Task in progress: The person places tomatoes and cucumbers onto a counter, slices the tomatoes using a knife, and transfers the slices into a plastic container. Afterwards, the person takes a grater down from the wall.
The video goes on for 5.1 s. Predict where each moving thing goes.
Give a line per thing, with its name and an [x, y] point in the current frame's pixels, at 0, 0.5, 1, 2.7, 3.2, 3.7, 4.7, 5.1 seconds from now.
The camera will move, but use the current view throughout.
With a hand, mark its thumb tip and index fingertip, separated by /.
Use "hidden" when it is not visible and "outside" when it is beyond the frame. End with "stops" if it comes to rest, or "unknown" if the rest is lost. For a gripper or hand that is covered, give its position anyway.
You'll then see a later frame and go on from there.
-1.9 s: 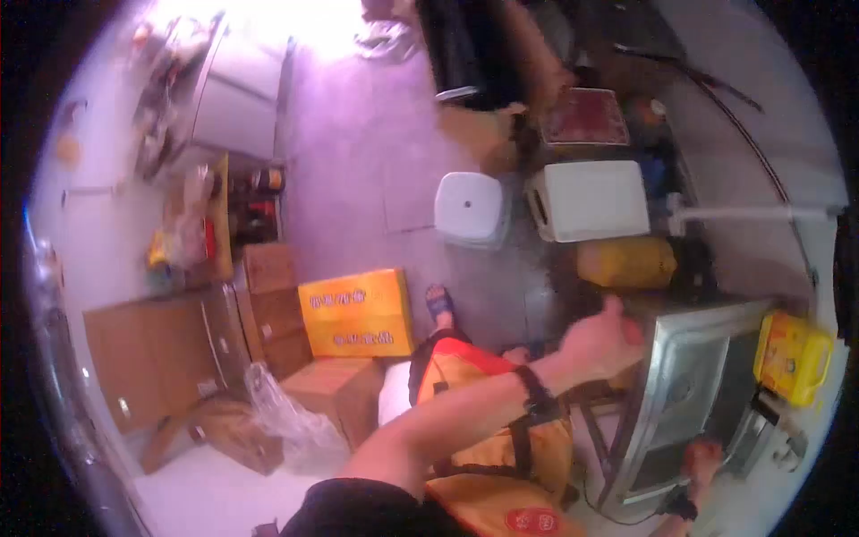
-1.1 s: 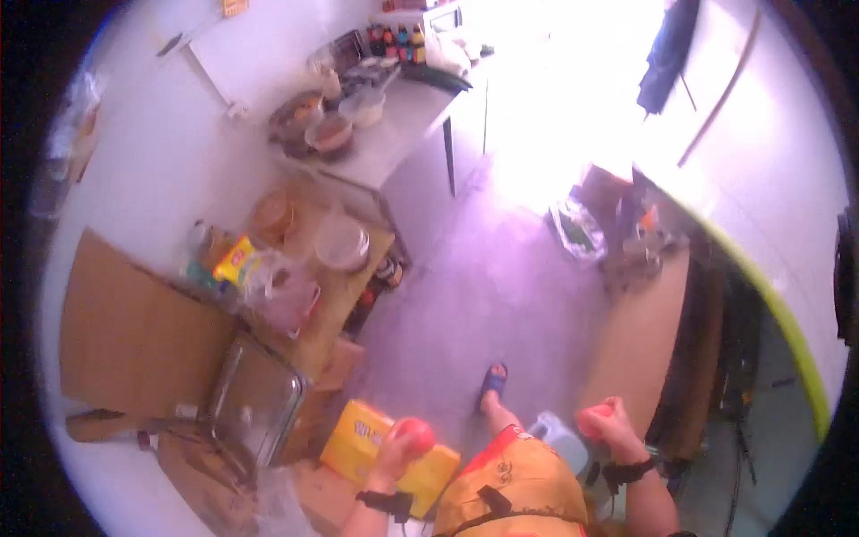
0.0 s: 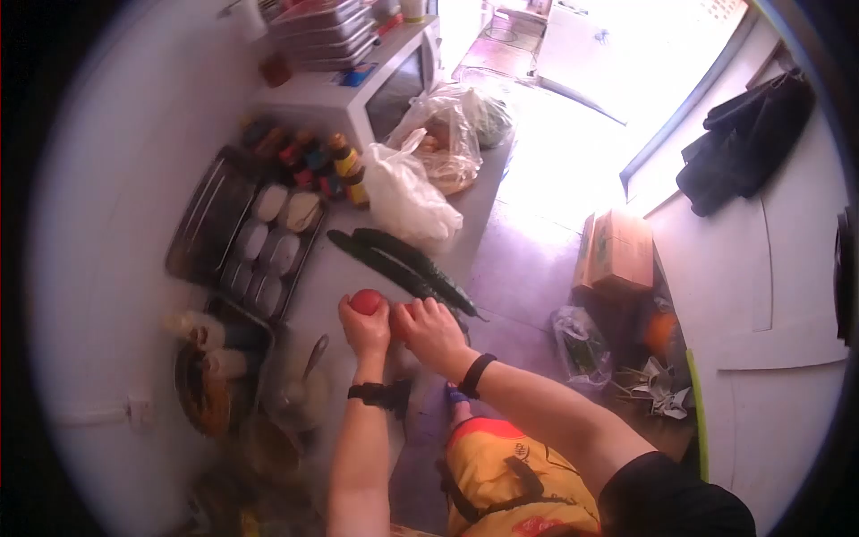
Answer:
clear round plastic container: hidden hidden hidden hidden [411, 129] [378, 496] [370, 415] [370, 415]
clear round plastic lid: hidden hidden hidden hidden [409, 129] [379, 492] [345, 478] [345, 478]
left hand: [381, 299]/[345, 294] [436, 340]/[414, 323] [441, 391]/[419, 388] [542, 453]/[534, 466] [449, 435]/[435, 436] [357, 519]/[361, 506] [380, 524]/[374, 517] [471, 357]/[461, 362]
right hand: [410, 335]/[403, 306] [574, 377]/[575, 377] [599, 370]/[593, 353] outside [436, 137]/[435, 135] [380, 457]/[387, 447] [437, 375]/[433, 364] [478, 269]/[475, 267]

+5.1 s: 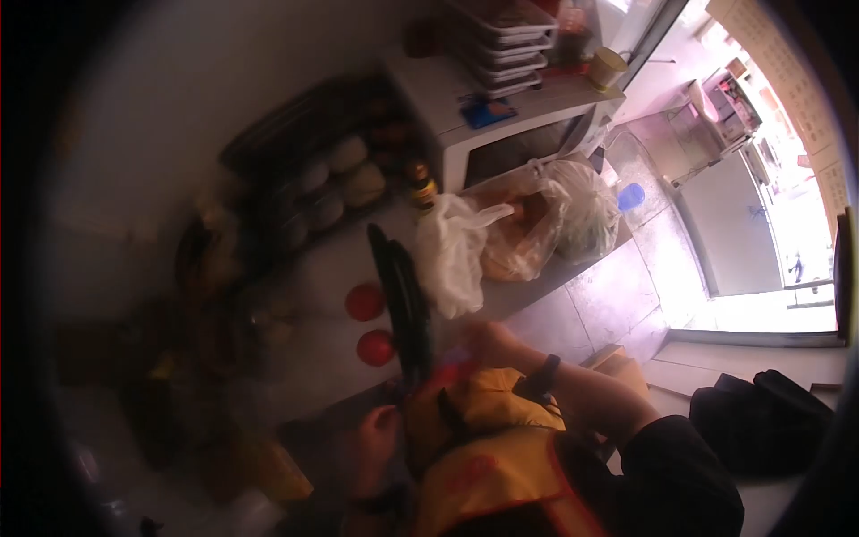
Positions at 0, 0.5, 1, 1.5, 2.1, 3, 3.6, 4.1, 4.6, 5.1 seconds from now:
red tomato: [376, 348] [376, 348] [376, 348] [376, 348] [376, 348] [355, 363] [359, 359] stops
kitchen knife: hidden hidden hidden hidden [568, 127] [372, 353] [382, 379] [371, 367] [333, 364] [335, 373]
clear round plastic container: [296, 385] [296, 385] [296, 385] [296, 385] [296, 385] [296, 385] [296, 385] [296, 385] [296, 385] [307, 440]
clear round plastic lid: [247, 407] [247, 407] [247, 407] [247, 407] [247, 407] [247, 407] [247, 407] [247, 407] [257, 439] [257, 414]
left hand: [393, 417]/[385, 410] [400, 432]/[388, 420] [395, 460]/[385, 449] [421, 478]/[409, 470] [384, 458]/[377, 447] [362, 374]/[342, 351] [367, 380]/[344, 362] [340, 419]/[334, 414] [270, 462]/[272, 464] [309, 458]/[310, 459]
right hand: [468, 349]/[469, 343] [574, 331]/[566, 314] [552, 95]/[551, 85] [535, 86]/[531, 67] [585, 145]/[581, 150] [377, 390]/[379, 381] [395, 388]/[394, 376] [383, 388]/[391, 381] [335, 391]/[344, 394] [339, 402]/[344, 401]

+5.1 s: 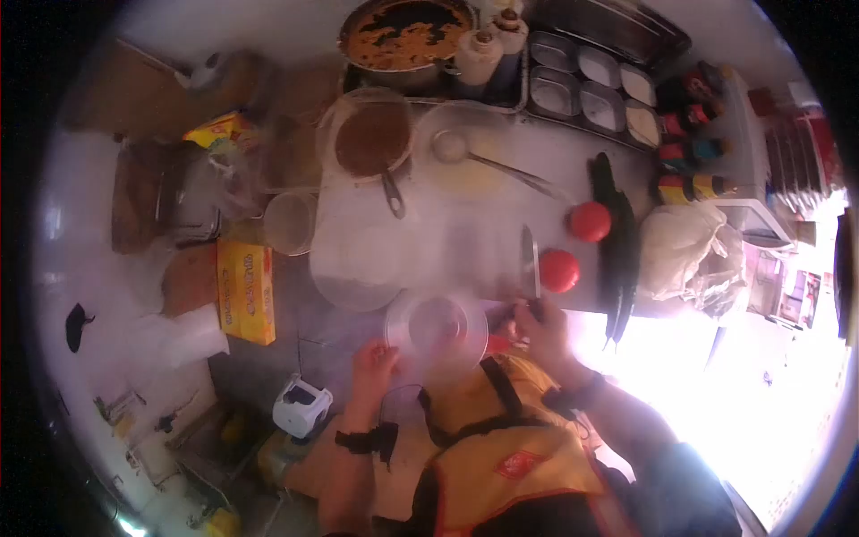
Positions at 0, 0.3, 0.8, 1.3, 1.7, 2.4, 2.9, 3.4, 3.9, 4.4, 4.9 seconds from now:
kitchen knife: [530, 273] [591, 294] [582, 309] [583, 302] [564, 291] [562, 285] [555, 278] [573, 278] [561, 284] [561, 273] [565, 285]
clear round plastic container: [436, 334] [470, 277] [475, 252] stops
left hand: [394, 351]/[392, 352] [421, 309]/[420, 311] [567, 298]/[569, 275] [566, 294]/[573, 271] [566, 302]/[572, 278] [558, 288]/[565, 260] [559, 288]/[558, 264] [559, 288]/[573, 257] [561, 288]/[563, 263] stops
right hand: [517, 308]/[513, 309] [595, 329]/[592, 319] [600, 337]/[592, 326] [591, 328]/[586, 311] [569, 317]/[565, 308] [575, 322]/[578, 310] [572, 316]/[578, 304] [587, 309]/[582, 313] [572, 319]/[571, 315] [571, 313]/[570, 303] [579, 324]/[574, 316]

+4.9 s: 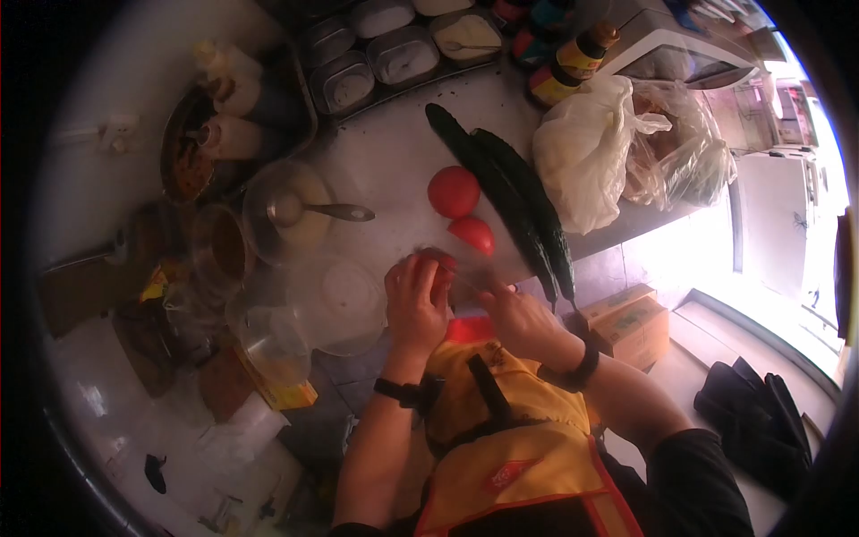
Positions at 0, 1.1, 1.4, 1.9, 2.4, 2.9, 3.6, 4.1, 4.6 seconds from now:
kitchen knife: [458, 277] [451, 268] [462, 282] [459, 280] [442, 266] [454, 283] [453, 287] [446, 276] [438, 280]
left hand: [446, 283]/[437, 259] [444, 285]/[439, 261] [445, 283]/[437, 261] [446, 286]/[437, 262] [444, 287]/[433, 262] [443, 288]/[426, 263] [442, 291]/[423, 265] [442, 291]/[424, 265] [440, 290]/[417, 265]
right hand: [493, 312]/[487, 303] [482, 303]/[473, 294] [495, 319]/[486, 310] [483, 312]/[475, 301] [472, 305]/[468, 296] [478, 315]/[472, 307] [481, 319]/[468, 304] [480, 313]/[472, 304] [476, 321]/[459, 306]

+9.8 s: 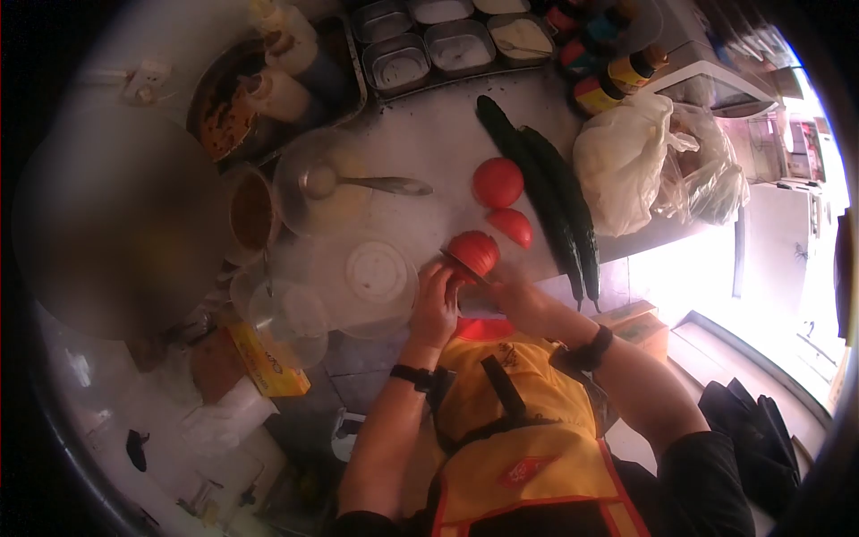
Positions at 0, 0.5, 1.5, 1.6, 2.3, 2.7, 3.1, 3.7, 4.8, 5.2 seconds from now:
red tomato: [471, 255] [474, 254] [476, 251] [476, 251] [475, 252] [476, 252] [479, 252] [477, 242] [364, 275] [364, 275]
kitchen knife: [468, 270] [468, 263] [464, 262] [476, 271] [464, 269] [477, 281] [533, 283] [503, 288] [526, 275] [459, 277]
left hand: [457, 282]/[450, 266] [455, 282]/[453, 267] [460, 284]/[460, 263] [459, 283]/[460, 263] [458, 280]/[456, 258] [471, 281]/[470, 254] [496, 278]/[481, 237] [503, 245]/[489, 227] [463, 282]/[454, 259] [445, 266]/[440, 248]
right hand: [499, 306]/[481, 286] [494, 293]/[487, 295] [487, 291]/[491, 292] [490, 300]/[492, 296] [491, 296]/[494, 295] [501, 312]/[487, 296] [550, 312]/[543, 329] [509, 295]/[491, 322] [545, 301]/[539, 324] [476, 299]/[477, 319]

